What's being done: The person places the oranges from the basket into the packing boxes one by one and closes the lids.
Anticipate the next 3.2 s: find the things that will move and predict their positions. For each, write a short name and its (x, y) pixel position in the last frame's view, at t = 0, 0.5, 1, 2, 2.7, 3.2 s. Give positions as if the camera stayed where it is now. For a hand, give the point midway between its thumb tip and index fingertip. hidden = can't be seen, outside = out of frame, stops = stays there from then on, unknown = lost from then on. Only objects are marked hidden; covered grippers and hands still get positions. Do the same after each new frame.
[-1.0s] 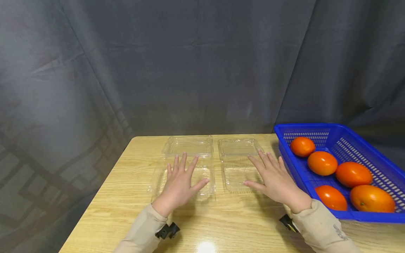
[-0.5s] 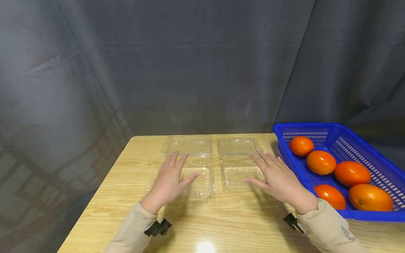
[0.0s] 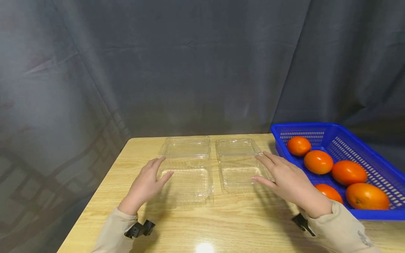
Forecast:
left hand: (169, 165) (155, 173) (152, 179) stops
right hand: (258, 168) (279, 155) (297, 149) (314, 142) (319, 146) (320, 153)

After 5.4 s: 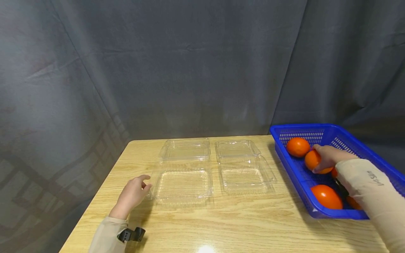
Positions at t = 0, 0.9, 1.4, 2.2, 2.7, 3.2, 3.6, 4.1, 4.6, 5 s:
round orange: hidden (318, 155) (318, 151) (314, 145) (310, 143) (306, 142) (302, 142) (297, 142) (292, 143) (285, 144)

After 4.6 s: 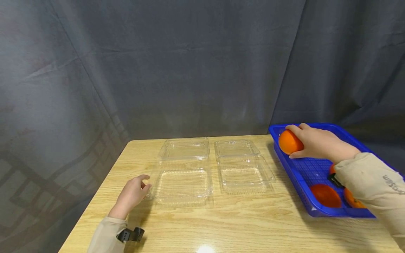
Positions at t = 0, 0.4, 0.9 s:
round orange: (291, 143) (284, 143) (279, 144)
right hand: (292, 144) (285, 146) (280, 147)

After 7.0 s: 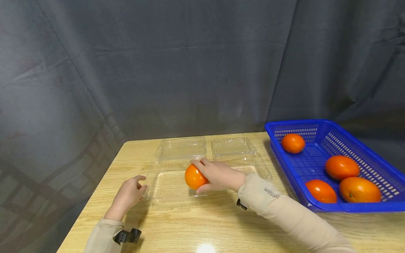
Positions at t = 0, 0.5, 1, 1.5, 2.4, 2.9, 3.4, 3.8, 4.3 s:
round orange: (197, 177) (193, 180) (193, 180) (192, 181) (192, 182) (192, 182) (193, 184) (191, 185) (175, 187)

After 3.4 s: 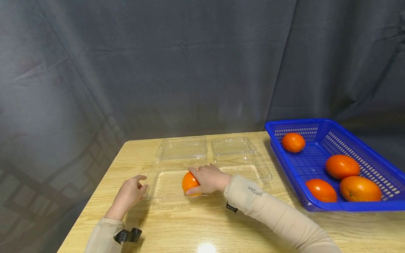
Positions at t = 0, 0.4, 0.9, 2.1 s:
round orange: (192, 183) (191, 184) (175, 186) (175, 186)
right hand: (188, 183) (188, 183) (189, 182) (208, 174)

